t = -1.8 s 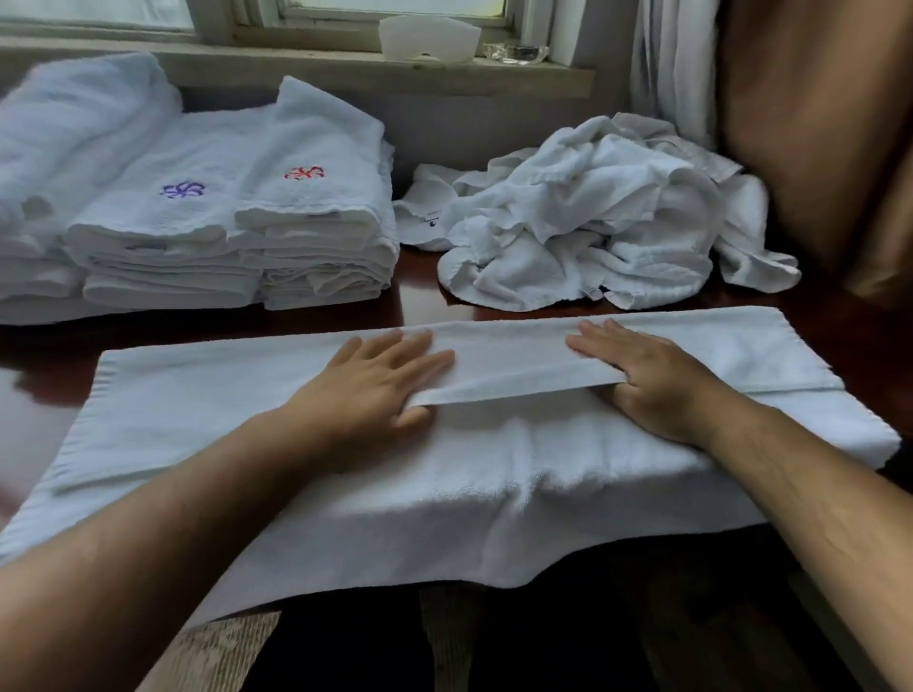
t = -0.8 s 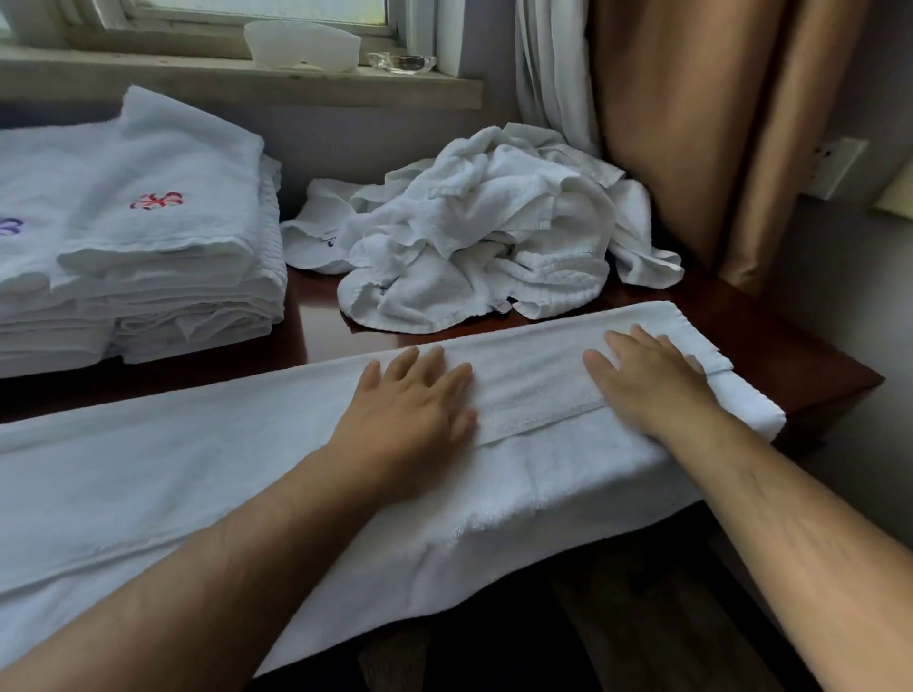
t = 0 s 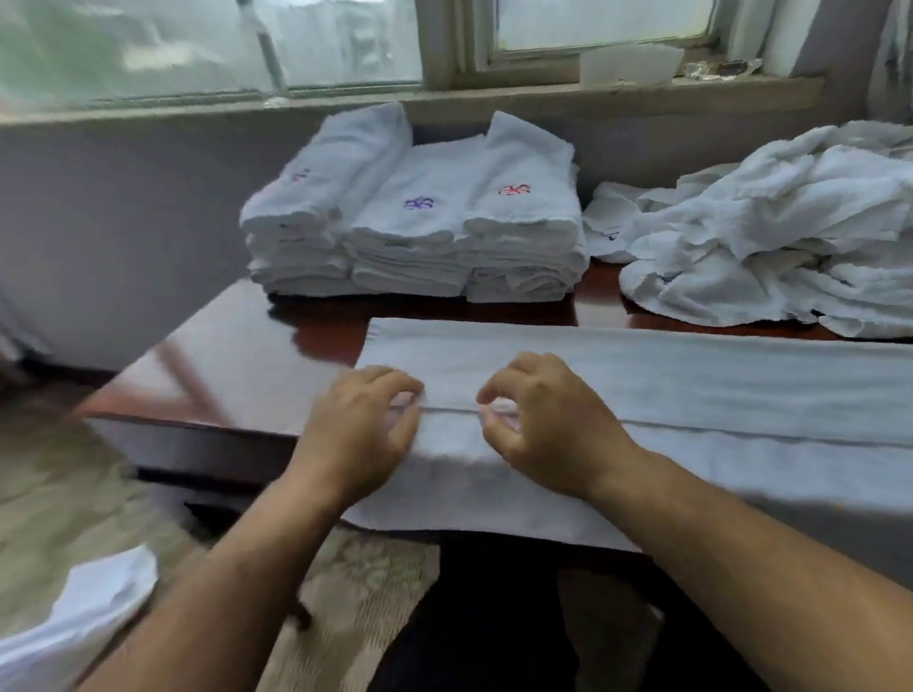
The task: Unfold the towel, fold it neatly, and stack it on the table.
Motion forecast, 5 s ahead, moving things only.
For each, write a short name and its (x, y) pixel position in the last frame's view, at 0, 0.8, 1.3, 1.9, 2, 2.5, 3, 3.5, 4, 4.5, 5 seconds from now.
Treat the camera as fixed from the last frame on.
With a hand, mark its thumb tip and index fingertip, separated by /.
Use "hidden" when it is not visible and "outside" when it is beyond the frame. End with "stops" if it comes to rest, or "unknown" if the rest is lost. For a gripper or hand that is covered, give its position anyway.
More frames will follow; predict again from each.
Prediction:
white towel with red flower logo: (671, 428) (563, 419) (565, 429) (571, 414) (573, 412) (645, 358) (755, 387) (708, 400) (638, 399) (648, 388) (738, 403)
left hand: (412, 407)/(419, 386) (340, 483)/(323, 481) (311, 471)/(321, 447) (388, 306)/(373, 354) (394, 308)/(383, 347) (394, 318)/(387, 304) (548, 355)/(533, 362) (517, 337)/(460, 343) (453, 322)/(405, 318) (605, 363)/(599, 360) (728, 407)/(718, 406)
right hand: (482, 405)/(481, 397) (398, 485)/(393, 461) (400, 582)/(426, 495) (438, 344)/(463, 369) (442, 337)/(466, 357) (501, 361)/(530, 373) (572, 348)/(586, 359) (629, 350)/(658, 373) (599, 358)/(635, 379) (677, 360)/(696, 371) (751, 545)/(771, 464)

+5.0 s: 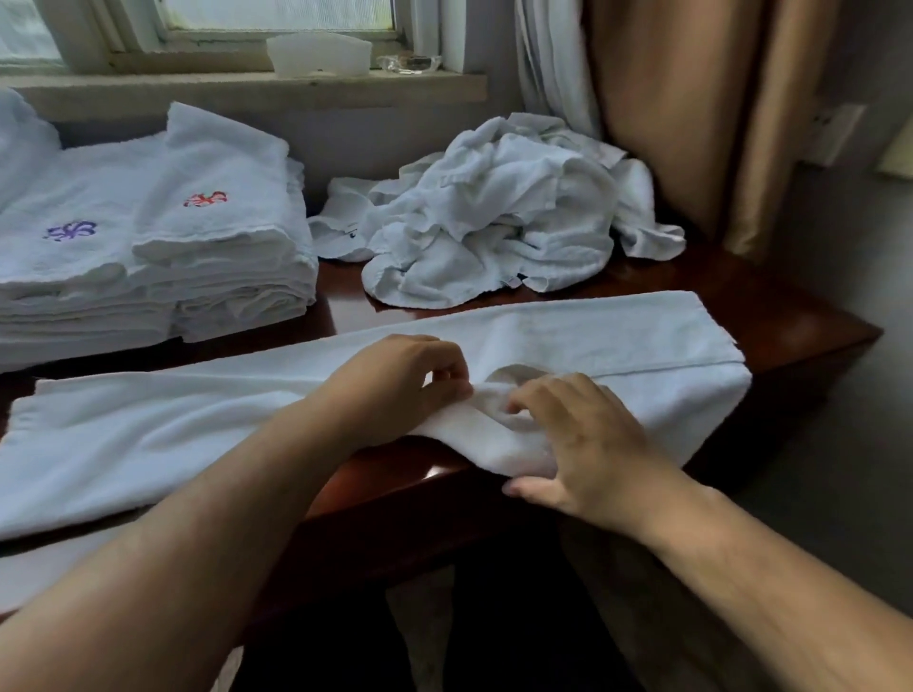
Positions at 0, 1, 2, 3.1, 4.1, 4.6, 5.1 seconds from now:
white towel with red flower logo: (478, 378) (416, 388) (507, 391) (497, 400) (398, 386) (408, 367) (417, 364)
left hand: (470, 385)/(463, 386) (461, 322)/(423, 332) (560, 297)/(544, 312) (552, 304)/(541, 301) (348, 359)/(317, 347) (177, 353)/(151, 340) (182, 392)/(165, 356)
right hand: (514, 501)/(514, 423) (596, 309)/(593, 314) (722, 314)/(707, 313) (692, 280)/(707, 296) (429, 333)/(456, 307) (241, 387)/(257, 345) (263, 388)/(275, 343)

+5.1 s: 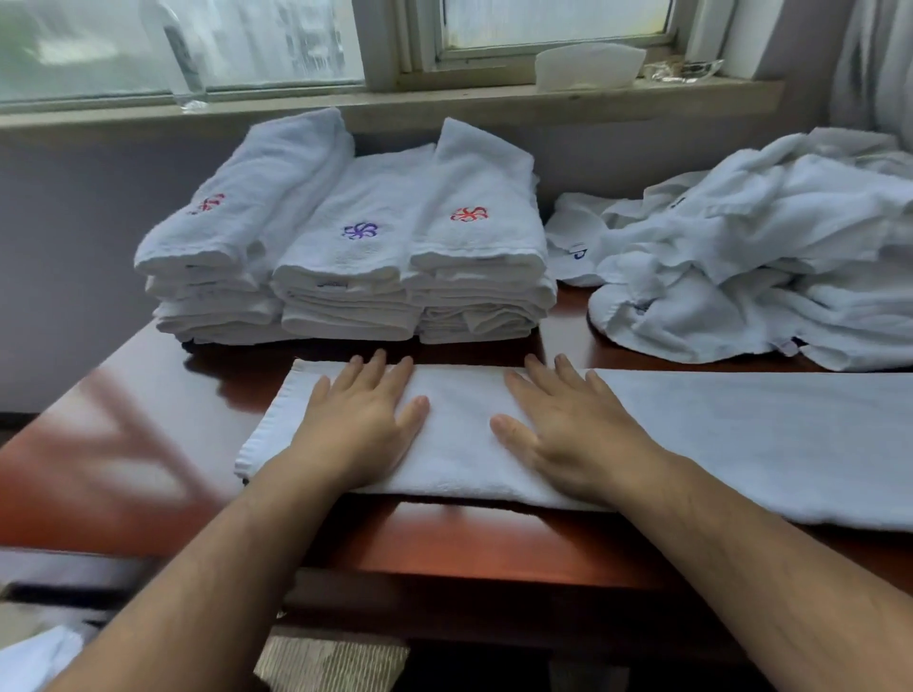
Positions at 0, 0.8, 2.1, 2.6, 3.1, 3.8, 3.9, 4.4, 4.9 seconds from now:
white towel with red flower logo: (656, 428) (574, 446) (571, 448) (505, 394) (475, 409) (463, 423) (465, 417) (459, 424) (474, 416)
left hand: (419, 393)/(406, 353) (848, 474)/(815, 403) (598, 258)/(632, 339) (309, 364)/(328, 369) (242, 368)/(243, 379) (395, 404)/(390, 355) (404, 406)/(394, 358) (411, 417)/(392, 368) (430, 442)/(385, 375)
right hand: (494, 413)/(503, 364) outside (651, 391)/(629, 373) (371, 439)/(377, 436) (275, 459)/(317, 456) (514, 377)/(537, 343) (526, 372)/(543, 337) (605, 407)/(576, 414) (552, 368)/(547, 375)

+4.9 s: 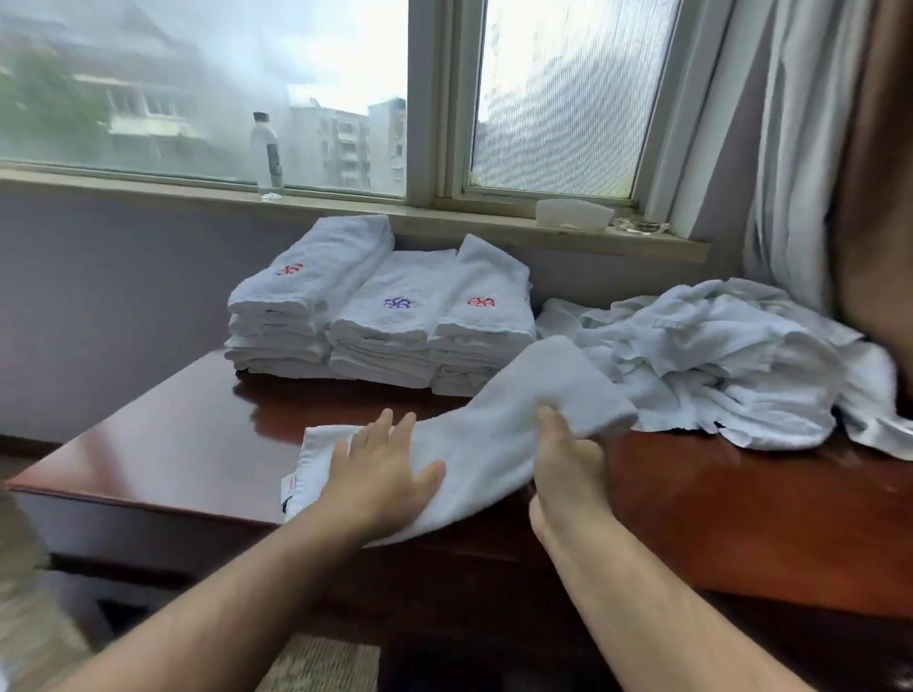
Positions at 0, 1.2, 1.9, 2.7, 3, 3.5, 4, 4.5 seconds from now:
white towel with red flower logo: (471, 449) (420, 290) (413, 300) (399, 277) stops
white towel with purple flower logo: (649, 399) (649, 399) (649, 399) (649, 399) (649, 399) (649, 399) (624, 402) (626, 423)
left hand: (439, 457)/(408, 407) (385, 268)/(364, 263) (372, 278)/(363, 260) (459, 301)/(451, 291) (588, 357)/(590, 348) (604, 395)/(590, 363) (582, 364)/(592, 357) (576, 371)/(600, 368)
right hand: (534, 407)/(530, 414) (442, 195)/(437, 196) (445, 244)/(459, 238) (534, 302)/(525, 298) (648, 363)/(640, 359) (645, 382)/(655, 381) (645, 389)/(651, 390) (646, 396)/(647, 387)

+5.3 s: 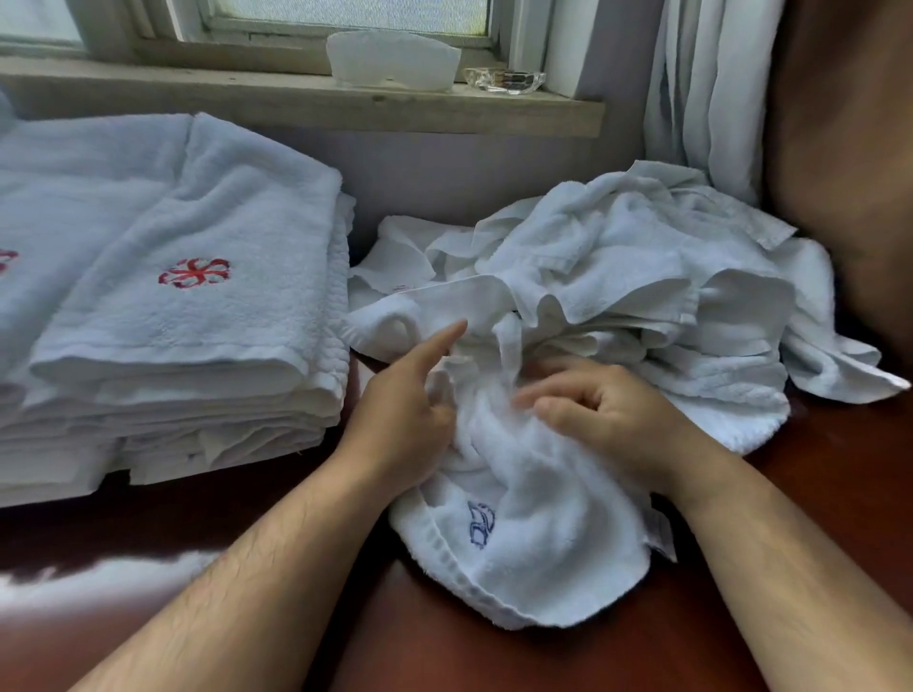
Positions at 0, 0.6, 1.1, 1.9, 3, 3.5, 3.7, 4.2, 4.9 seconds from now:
white towel with purple flower logo: (521, 492) (547, 507) (538, 518) (430, 526) (463, 437) (551, 472) (619, 503) (613, 523) (546, 497)
left hand: (442, 386)/(469, 318) (552, 418)/(487, 434) (513, 442)/(535, 415) (449, 442)/(509, 411) (489, 432)/(504, 453) (583, 395)/(584, 469) (684, 336)/(663, 385) (693, 425)/(692, 353) (660, 524)/(625, 445)
right hand: (533, 406)/(509, 403) (580, 377)/(539, 327) (597, 358)/(558, 311) (581, 346)/(552, 322) (564, 371)/(530, 354) (783, 428)/(695, 398) outside/(840, 366) outside outside

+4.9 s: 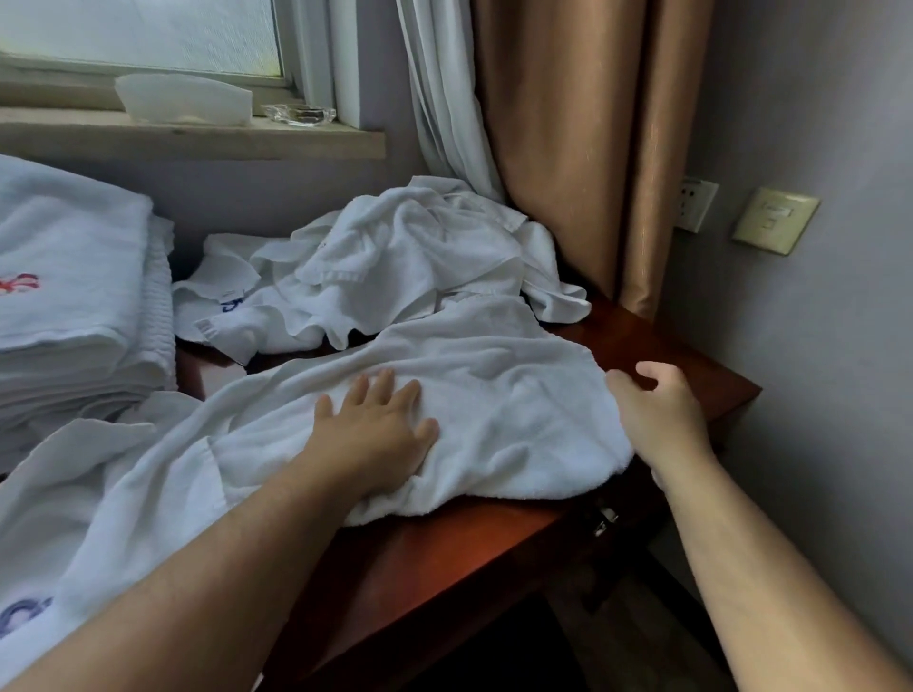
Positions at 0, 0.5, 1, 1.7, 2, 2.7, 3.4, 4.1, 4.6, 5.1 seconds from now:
white towel with purple flower logo: (371, 428) (370, 434) (385, 426) (404, 423) (384, 455) (364, 435) (369, 444) (366, 451) (359, 446) (361, 481)
left hand: (433, 413)/(415, 374) (429, 416)/(413, 377) (429, 419)/(413, 378) (438, 401)/(441, 393) (303, 456)/(294, 452) outside/(30, 468) outside (47, 605)/(23, 569) (17, 543)/(45, 537) (93, 517)/(103, 534)
right hand: (606, 374)/(620, 373) (617, 403)/(618, 425) (595, 449)/(596, 444) (641, 367)/(644, 363) (365, 386)/(366, 406) (246, 448)/(260, 363) (293, 388)/(306, 379) (288, 369)/(315, 391) (288, 370)/(322, 394) (200, 538)/(241, 525)

